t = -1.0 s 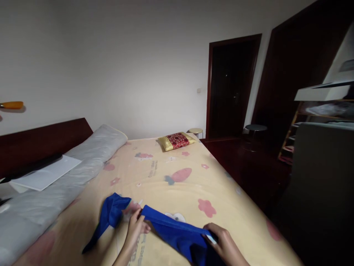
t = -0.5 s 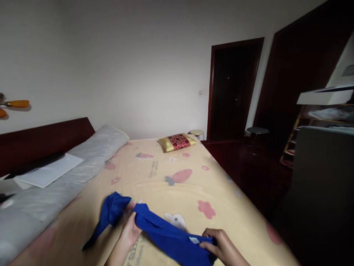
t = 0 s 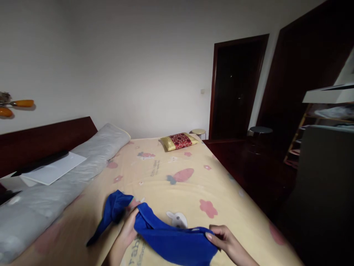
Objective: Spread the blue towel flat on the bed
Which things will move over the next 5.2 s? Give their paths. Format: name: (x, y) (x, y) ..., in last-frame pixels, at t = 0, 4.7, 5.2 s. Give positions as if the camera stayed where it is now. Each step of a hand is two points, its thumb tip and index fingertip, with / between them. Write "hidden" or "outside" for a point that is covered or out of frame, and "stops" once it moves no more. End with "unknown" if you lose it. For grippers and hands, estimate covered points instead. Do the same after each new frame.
blue towel: (176, 242) (182, 222) (184, 225)
right hand: (205, 234)/(217, 245) (266, 255)/(266, 258) unknown

